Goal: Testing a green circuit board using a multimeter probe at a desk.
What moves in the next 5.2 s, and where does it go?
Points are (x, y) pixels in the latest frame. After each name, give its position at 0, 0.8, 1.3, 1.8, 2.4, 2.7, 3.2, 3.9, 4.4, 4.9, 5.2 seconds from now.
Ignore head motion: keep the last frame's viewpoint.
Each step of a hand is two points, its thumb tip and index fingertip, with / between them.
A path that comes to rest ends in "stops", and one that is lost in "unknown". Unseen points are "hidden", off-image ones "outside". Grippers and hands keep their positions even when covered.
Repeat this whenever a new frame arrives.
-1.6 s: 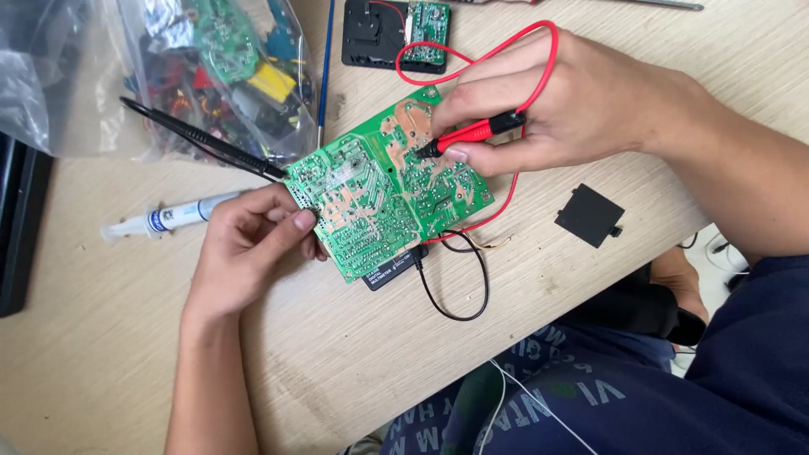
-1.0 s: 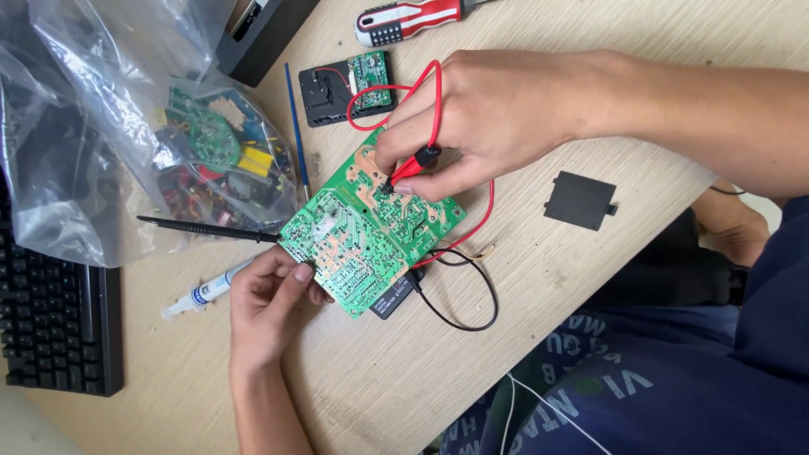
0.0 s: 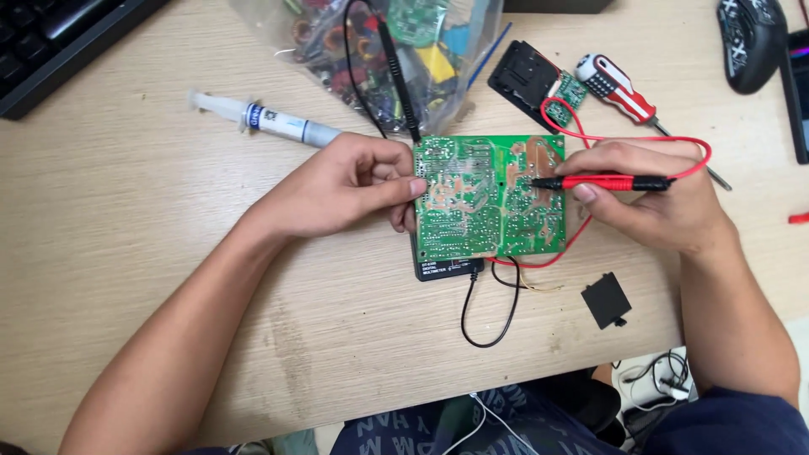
red multimeter probe: (602, 183) (601, 180) (599, 180) (597, 183) (602, 181) (602, 181) (599, 183) (596, 164) (592, 168) (600, 172) (602, 172)
right hand: (574, 186)/(563, 170) (578, 186)/(568, 173) (576, 192)/(563, 174) (579, 196)/(555, 171) (579, 193)/(558, 169) (579, 192)/(558, 169) (570, 191)/(569, 175) (571, 172)/(565, 149) (575, 176)/(562, 155) (579, 179)/(580, 167) (584, 179)/(577, 164)

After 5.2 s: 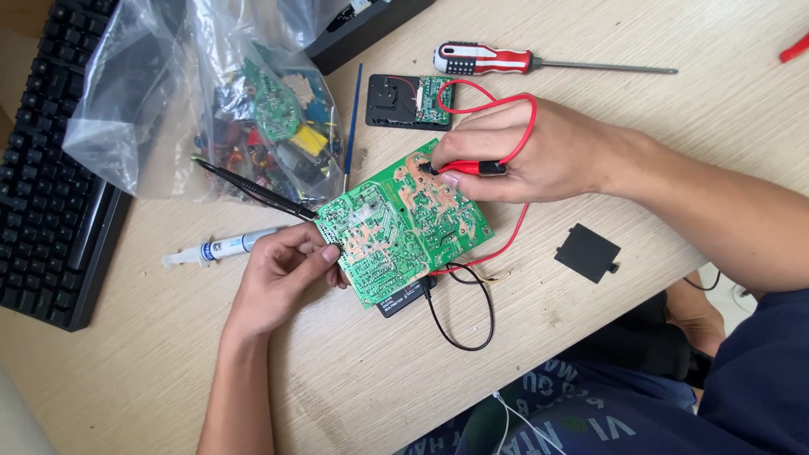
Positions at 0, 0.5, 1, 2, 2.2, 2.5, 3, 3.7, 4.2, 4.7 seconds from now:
right hand: (447, 184)/(439, 171) (445, 178)/(442, 166) (443, 177)/(436, 165) (440, 179)/(434, 164) (441, 169)/(427, 163) (442, 168)/(423, 164) (436, 167)/(422, 162) (448, 168)/(443, 158) (446, 160)/(429, 158) (443, 162)/(426, 157)

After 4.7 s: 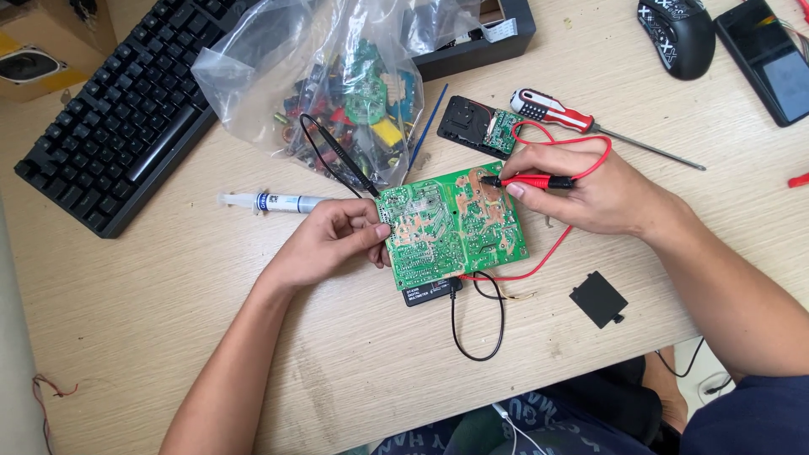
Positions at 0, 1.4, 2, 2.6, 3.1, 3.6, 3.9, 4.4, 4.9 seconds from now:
red multimeter probe: (527, 182) (505, 232) (490, 243) (488, 255) (491, 260) (516, 216) (523, 201) (528, 196) (530, 196)
right hand: (510, 180)/(498, 172) (482, 230)/(475, 232) (470, 244)/(459, 246) (470, 257)/(456, 260) (473, 261)/(460, 266) (495, 216)/(486, 219) (502, 202)/(492, 203) (511, 204)/(502, 196) (513, 202)/(504, 194)

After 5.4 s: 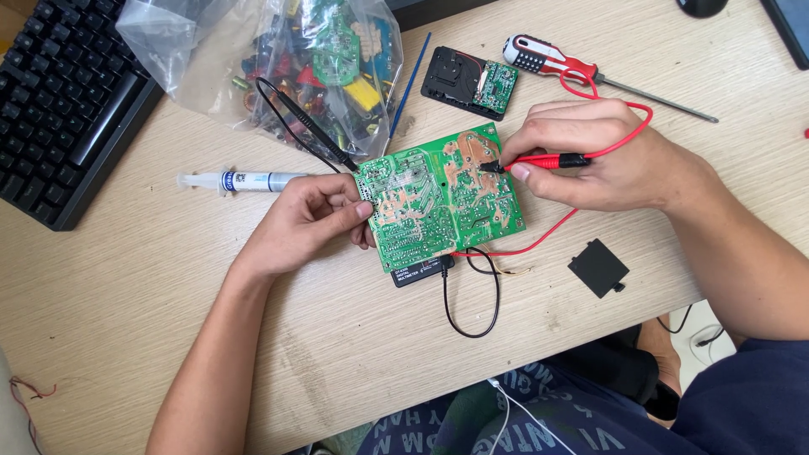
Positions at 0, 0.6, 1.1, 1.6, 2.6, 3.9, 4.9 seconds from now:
red multimeter probe: (535, 162) (530, 163) (530, 160) (533, 155) (523, 157) (532, 184) (514, 202)
right hand: (512, 169)/(506, 166) (509, 173)/(499, 164) (508, 172)/(501, 160) (509, 163)/(504, 154) (503, 171)/(490, 152) (507, 186)/(505, 189) (490, 201)/(484, 207)

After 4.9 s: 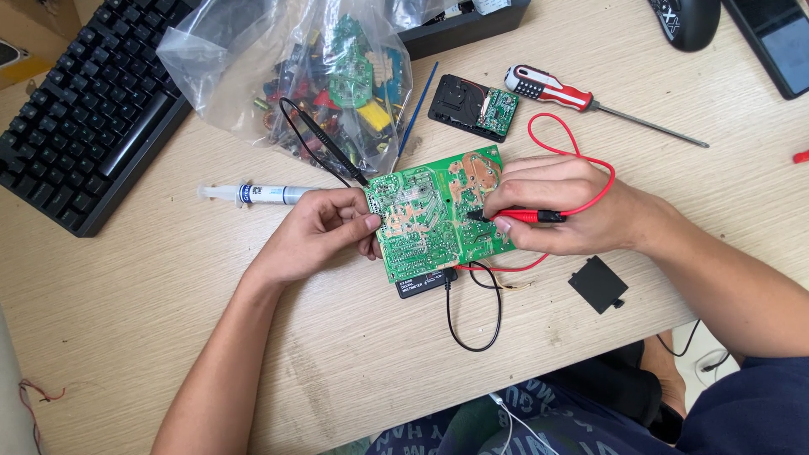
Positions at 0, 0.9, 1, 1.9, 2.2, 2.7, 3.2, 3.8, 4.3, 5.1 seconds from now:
red multimeter probe: (516, 216) (486, 254) (485, 254) (465, 244) (467, 236) (466, 229) (469, 227) (471, 221) (468, 220) (461, 217)
large green circuit board: (444, 214) (432, 216) (431, 218) (437, 217) (436, 216) (436, 217) (436, 216) (437, 216) (437, 216) (427, 214)
left hand: (380, 219)/(377, 235) (377, 220)/(360, 242) (374, 221)/(358, 243) (375, 220)/(372, 233) (375, 219)/(371, 232) (373, 216)/(371, 231) (373, 217)/(371, 232) (374, 218)/(371, 233) (373, 217)/(370, 232) (369, 219)/(355, 232)
right hand: (493, 215)/(488, 221) (465, 261)/(458, 253) (467, 264)/(454, 253) (446, 251)/(439, 248) (449, 242)/(442, 237) (446, 238)/(437, 232) (451, 235)/(442, 231) (453, 230)/(444, 224) (452, 228)/(442, 222) (449, 223)/(433, 206)

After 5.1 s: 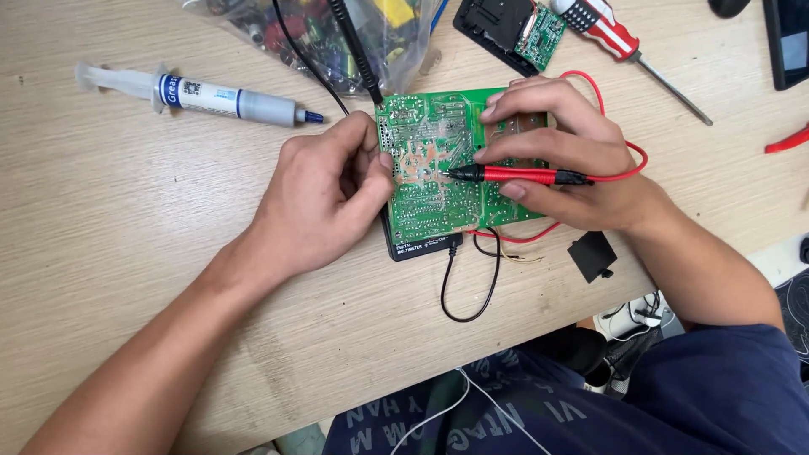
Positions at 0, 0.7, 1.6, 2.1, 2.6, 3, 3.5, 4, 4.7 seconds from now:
red multimeter probe: (520, 174) (524, 158) (529, 155) (528, 154) (534, 158) (536, 154) (528, 155) stops
right hand: (503, 179)/(480, 154) (509, 162)/(489, 135) (512, 159)/(493, 134) (510, 156)/(493, 131) (514, 159)/(495, 136) (518, 154)/(498, 131) (511, 155)/(492, 131) stops

